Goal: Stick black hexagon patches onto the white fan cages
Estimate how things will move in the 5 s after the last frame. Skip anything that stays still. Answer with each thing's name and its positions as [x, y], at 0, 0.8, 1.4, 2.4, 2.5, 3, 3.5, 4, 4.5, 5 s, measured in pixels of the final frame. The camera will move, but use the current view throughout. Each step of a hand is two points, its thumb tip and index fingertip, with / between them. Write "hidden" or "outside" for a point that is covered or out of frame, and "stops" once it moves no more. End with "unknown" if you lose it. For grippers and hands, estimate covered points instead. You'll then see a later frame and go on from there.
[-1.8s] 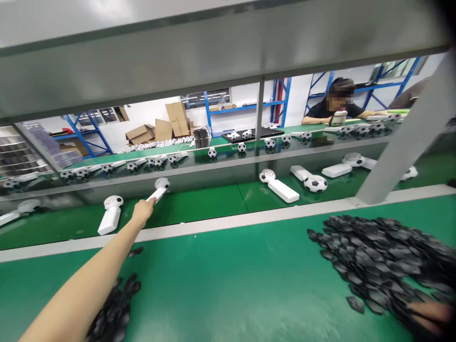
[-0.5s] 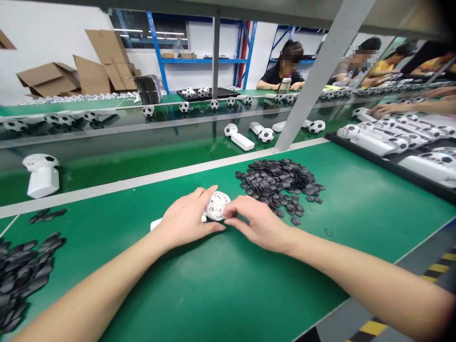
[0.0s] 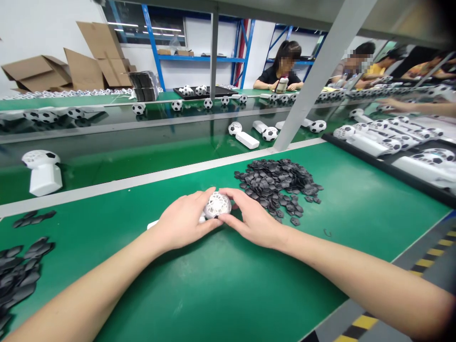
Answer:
white handheld fan with soccer-ball cage: [198, 212] [198, 212] [199, 212] [195, 202] [195, 202] [193, 201] [196, 201] [204, 197] [209, 198] [210, 197]
black hexagon patch: [217, 218] [217, 218] [218, 216] [201, 216] [202, 215] [202, 216] [199, 217] hidden hidden hidden
black hexagon patch: hidden hidden hidden [244, 208] [240, 211] [216, 217] [215, 222] [206, 223] [199, 224] [200, 222]
left hand: [221, 221]/[217, 191] [221, 221]/[218, 193] [221, 219]/[217, 193] [192, 208]/[219, 192] [192, 210]/[218, 192] [225, 227]/[217, 195] [223, 228]/[221, 197] [220, 227]/[223, 199] [209, 231]/[226, 204] [212, 231]/[223, 204]
right hand: [223, 216]/[218, 194] [223, 217]/[219, 193] [224, 217]/[219, 196] [250, 210]/[243, 211] [244, 210]/[239, 211] [220, 216]/[218, 216] [225, 204]/[219, 195] [244, 188]/[243, 186] [250, 186]/[246, 189] [241, 170]/[240, 171]

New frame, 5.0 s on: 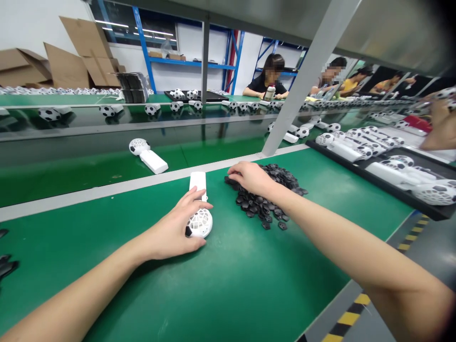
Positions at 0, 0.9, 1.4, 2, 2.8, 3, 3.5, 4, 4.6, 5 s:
black hexagon patch: [228, 179] [203, 228] [197, 231] [197, 230] [197, 232] [198, 231] [199, 229] [198, 231] [197, 222] [197, 223]
left hand: [201, 239]/[213, 211] [196, 241]/[210, 207] [203, 238]/[210, 206] [205, 237]/[210, 213] [203, 238]/[215, 204] [204, 238]/[214, 205] [207, 233]/[214, 206] [206, 234]/[210, 206] [204, 225]/[208, 203] [204, 220]/[206, 202]
right hand: [231, 176]/[230, 177] [208, 228]/[203, 234] [203, 231]/[198, 207] [206, 230]/[197, 203] [205, 231]/[198, 202] [205, 231]/[198, 203] [207, 227]/[199, 202] [205, 227]/[198, 203] [204, 220]/[195, 201] [304, 216]/[305, 219]

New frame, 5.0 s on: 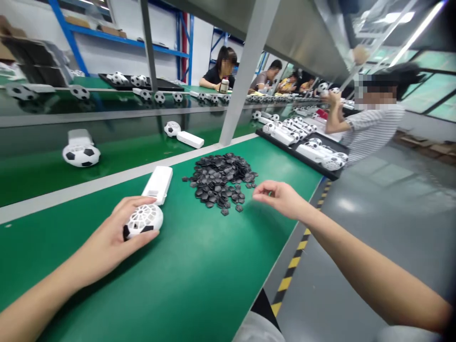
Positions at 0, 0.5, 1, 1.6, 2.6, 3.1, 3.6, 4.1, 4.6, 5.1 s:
white handheld fan with soccer-ball cage: [151, 201] [148, 206] [154, 202] [154, 203] [134, 178] [85, 146] stops
white handheld fan with soccer-ball cage: hidden hidden hidden hidden hidden outside outside [91, 233] [131, 239] [125, 243]
black hexagon patch: [147, 229] [140, 236] [127, 234] [118, 235] hidden hidden hidden hidden hidden hidden
black hexagon patch: hidden hidden [222, 205] [143, 222] hidden hidden hidden hidden hidden hidden
black hexagon patch: hidden hidden hidden hidden hidden hidden hidden [233, 191] [195, 207] [157, 236]
left hand: [155, 224]/[158, 202] [154, 235]/[154, 209] [144, 240]/[145, 208] [133, 239]/[142, 211] [124, 201]/[122, 183] outside unknown
right hand: [253, 196]/[255, 199] [239, 209]/[234, 207] [230, 211]/[219, 208] [147, 224]/[146, 229] [160, 211]/[164, 204] unknown

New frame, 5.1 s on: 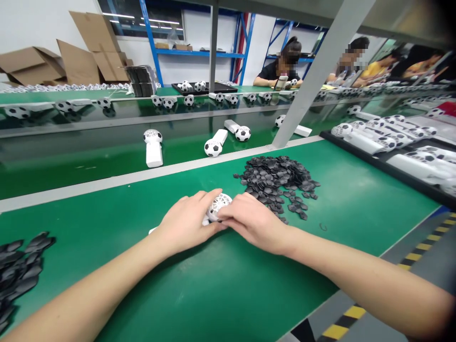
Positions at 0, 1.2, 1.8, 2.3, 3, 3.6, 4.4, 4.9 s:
white handheld fan with soccer-ball cage: [199, 215] [188, 198] [188, 199] [189, 196] [202, 191] [204, 189] [205, 189] [208, 190]
black hexagon patch: [218, 218] [202, 214] [201, 214] [201, 212] hidden hidden hidden hidden
black hexagon patch: hidden [235, 176] [222, 210] [217, 210] [209, 217] [199, 215] hidden hidden
black hexagon patch: hidden hidden hidden hidden [243, 183] [226, 209] [216, 212] [216, 214]
left hand: [226, 224]/[223, 193] [192, 207]/[214, 188] [215, 223]/[213, 188] [221, 214]/[215, 194] [218, 222]/[220, 196] [213, 223]/[223, 200] [219, 216]/[222, 197] [220, 221]/[220, 200]
right hand: [226, 222]/[219, 219] [237, 178]/[235, 179] [225, 210]/[223, 212] [217, 213]/[224, 207] [246, 185]/[245, 186] [229, 209]/[225, 212] [218, 213]/[222, 210] [246, 174]/[245, 174]

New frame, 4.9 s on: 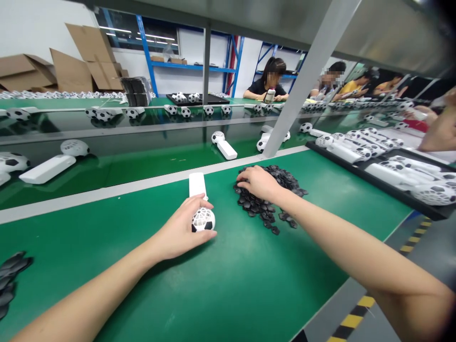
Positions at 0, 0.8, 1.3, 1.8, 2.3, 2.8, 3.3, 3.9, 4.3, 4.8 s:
white handheld fan with soccer-ball cage: [200, 202] [196, 205] [199, 204] [199, 201] [196, 194] [196, 190] [206, 154] stops
white handheld fan with soccer-ball cage: [56, 164] [56, 164] [56, 164] [56, 164] [56, 164] [56, 164] [135, 148] [152, 197] [167, 209] [172, 215]
black hexagon patch: [209, 226] [181, 224] [180, 224] hidden hidden hidden hidden hidden hidden hidden
black hexagon patch: [238, 183] [209, 215] [201, 217] [196, 219] [193, 217] [192, 215] hidden hidden hidden hidden
left hand: [213, 233]/[212, 212] [190, 230]/[203, 208] [193, 231]/[202, 207] [196, 223]/[199, 203] [194, 222]/[198, 203] [192, 218]/[194, 198] [145, 153]/[136, 146] [140, 212]/[137, 193] [187, 204]/[181, 188] [203, 219]/[195, 190]
right hand: [238, 184]/[237, 184] [213, 215]/[209, 216] [205, 219]/[202, 221] [198, 220]/[199, 219] [194, 219]/[199, 216] [196, 215]/[201, 209] [250, 208]/[245, 203] [252, 206]/[246, 205] [238, 194]/[237, 196] [236, 195]/[230, 196]

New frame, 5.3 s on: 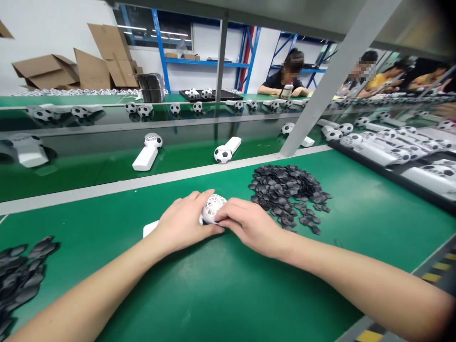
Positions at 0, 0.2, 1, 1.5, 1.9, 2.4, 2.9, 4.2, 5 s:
white handheld fan with soccer-ball cage: [191, 218] [189, 219] [195, 211] [198, 203] [192, 207] [194, 205] [208, 201] [222, 199] [224, 199]
black hexagon patch: [216, 221] [213, 221] [212, 219] [206, 220] [206, 220] [206, 221] [206, 220] hidden hidden
black hexagon patch: hidden hidden [251, 184] [236, 206] [229, 217] [222, 221] [222, 222] [206, 225] hidden
black hexagon patch: hidden hidden hidden hidden hidden hidden [253, 189] [230, 223] [217, 225]
left hand: [223, 227]/[216, 192] [224, 228]/[215, 194] [202, 215]/[214, 197] [199, 216]/[219, 195] [222, 238]/[219, 193] [226, 226]/[220, 201] [225, 231]/[222, 200] [222, 235]/[228, 205] [219, 231]/[224, 205]
right hand: [222, 220]/[217, 223] [221, 221]/[216, 221] [250, 185]/[249, 184] [240, 204]/[234, 206] [234, 219]/[227, 219] [224, 223]/[229, 214] [250, 192]/[251, 191] [233, 225]/[233, 225] [257, 216]/[255, 218]

